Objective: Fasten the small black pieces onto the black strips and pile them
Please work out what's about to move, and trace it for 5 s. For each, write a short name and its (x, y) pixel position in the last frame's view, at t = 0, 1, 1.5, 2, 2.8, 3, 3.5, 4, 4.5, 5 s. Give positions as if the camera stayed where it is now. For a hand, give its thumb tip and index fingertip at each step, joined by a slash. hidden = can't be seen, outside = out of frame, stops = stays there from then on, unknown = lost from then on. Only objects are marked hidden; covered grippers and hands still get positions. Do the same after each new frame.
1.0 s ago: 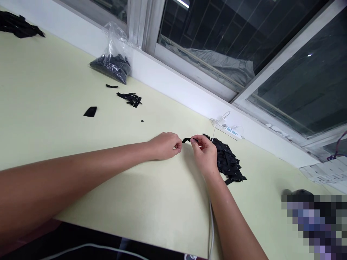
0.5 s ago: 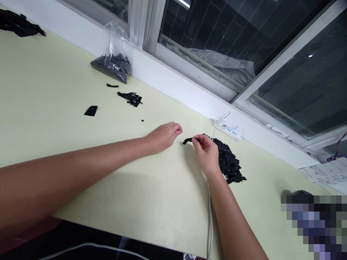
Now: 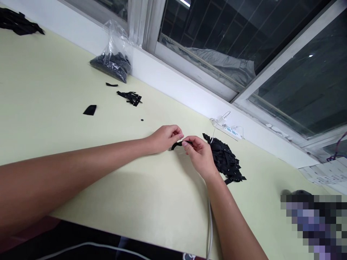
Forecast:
narrow black fabric strip: (181, 144) (182, 143) (185, 141) (184, 143) (185, 143) (186, 142) (193, 139) hidden hidden hidden
left hand: (183, 136)/(181, 139) (186, 141)/(185, 144) (187, 143)/(188, 141) (186, 141)/(189, 141) (187, 141)/(189, 140) (188, 141)/(188, 140) (187, 142)/(186, 140) (184, 144)/(185, 135) (176, 122)/(158, 121) (104, 110)/(100, 107)
right hand: (183, 144)/(182, 142) (185, 143)/(184, 142) (187, 141)/(186, 140) (187, 141)/(187, 140) (188, 140)/(189, 139) (188, 140)/(188, 140) (198, 137)/(201, 137) (231, 146)/(240, 149) (200, 139)/(211, 152) (193, 141)/(204, 151)

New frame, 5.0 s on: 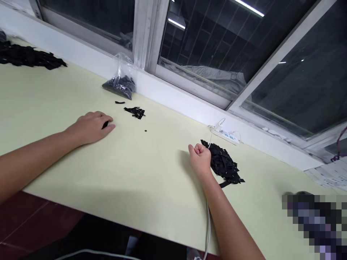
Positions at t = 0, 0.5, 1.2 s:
wide black fabric strip: (105, 124) (123, 134) (179, 149)
left hand: (115, 125)/(111, 122) (132, 128)/(131, 128) (184, 147)/(182, 145)
right hand: (191, 146)/(200, 155) (185, 147)/(193, 154) (181, 147)/(182, 150)

